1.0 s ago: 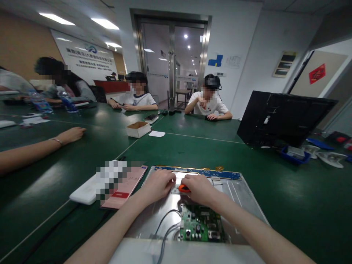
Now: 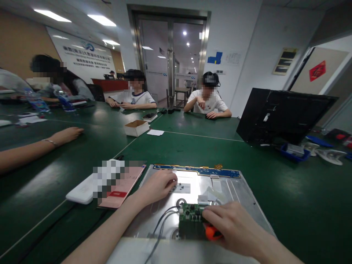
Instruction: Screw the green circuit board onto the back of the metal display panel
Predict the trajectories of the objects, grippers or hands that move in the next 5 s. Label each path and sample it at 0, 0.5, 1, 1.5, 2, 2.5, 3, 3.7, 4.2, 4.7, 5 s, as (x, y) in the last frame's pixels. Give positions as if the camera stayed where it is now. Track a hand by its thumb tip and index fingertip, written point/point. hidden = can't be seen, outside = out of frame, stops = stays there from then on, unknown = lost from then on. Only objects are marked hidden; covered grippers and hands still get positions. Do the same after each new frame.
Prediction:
orange and black screwdriver: (212, 232) (210, 183) (214, 217) (212, 242) (213, 240) (244, 181) (230, 185) (229, 184) (229, 183) (229, 181) (230, 176)
green circuit board: (198, 220) (199, 194) (197, 214) (198, 222) (199, 222) (205, 212) stops
left hand: (175, 182)/(175, 186) (173, 182)/(174, 186) (173, 182)/(175, 185) (175, 183)/(175, 186) (174, 184)/(175, 187) (174, 184)/(176, 187) (176, 190)/(176, 189) (180, 190)/(180, 192) (187, 192)/(184, 199) (188, 191)/(187, 198) (193, 187)/(191, 193)
right hand: (210, 231)/(205, 223) (203, 184)/(204, 186) (209, 207)/(203, 207) (214, 239)/(207, 234) (216, 242)/(208, 235) (239, 160)/(228, 174) (231, 166)/(223, 185) (231, 165)/(220, 182) (231, 165)/(221, 180) (231, 164)/(221, 178) (233, 161)/(223, 173)

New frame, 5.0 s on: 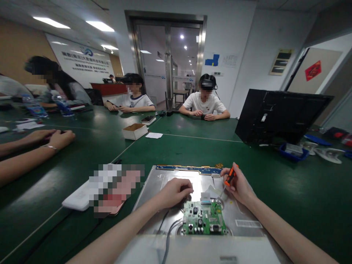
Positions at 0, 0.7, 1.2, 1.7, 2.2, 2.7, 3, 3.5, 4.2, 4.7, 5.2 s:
orange and black screwdriver: (229, 178) (231, 178) (224, 165) (221, 172) (214, 175) (213, 175) (204, 168) (206, 176) (207, 175) (207, 175) (207, 172)
left hand: (192, 190)/(190, 196) (188, 192)/(190, 192) (189, 194)/(190, 194) (188, 195)/(190, 194) (186, 201)/(189, 201) (187, 199)/(189, 201) (187, 199)/(188, 201) (187, 200)/(187, 200) (188, 199)/(188, 201) (187, 201)/(188, 202) (186, 203)/(189, 202)
right hand: (231, 163)/(222, 175) (234, 164)/(223, 175) (218, 166)/(218, 162) (216, 171)/(226, 161) (208, 177)/(220, 163) (207, 177)/(219, 163) (198, 171)/(209, 153) (202, 174)/(211, 162) (203, 173)/(212, 163) (203, 173)/(211, 163) (205, 172)/(213, 159)

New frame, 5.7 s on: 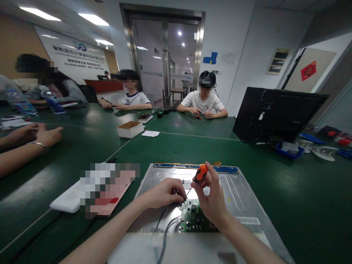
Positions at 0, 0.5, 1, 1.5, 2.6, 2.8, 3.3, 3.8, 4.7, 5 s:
right hand: (196, 183)/(206, 163) (194, 184)/(204, 163) (193, 188)/(201, 164) (191, 187)/(202, 164) (190, 189)/(200, 166) (192, 190)/(201, 166) stops

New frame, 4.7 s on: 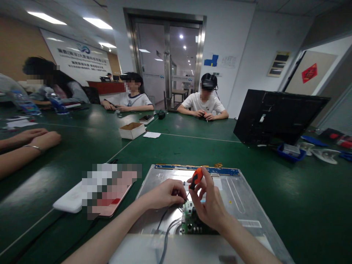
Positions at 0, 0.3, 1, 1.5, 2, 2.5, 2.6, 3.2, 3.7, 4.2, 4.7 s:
right hand: (193, 192)/(203, 168) (194, 191)/(203, 168) (194, 192)/(203, 168) (192, 191)/(201, 168) (194, 191)/(203, 168) (195, 187)/(200, 169) (194, 182)/(197, 168) (189, 183)/(189, 176) (187, 180)/(190, 176) stops

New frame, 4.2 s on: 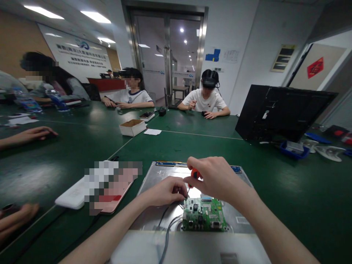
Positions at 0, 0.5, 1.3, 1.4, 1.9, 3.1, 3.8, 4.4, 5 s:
right hand: (189, 178)/(192, 174) (189, 178)/(193, 175) (192, 183)/(191, 176) (195, 182)/(191, 174) (193, 183)/(192, 177) (193, 181)/(190, 174) (186, 180)/(194, 176) (185, 177)/(196, 175) (190, 177)/(191, 171)

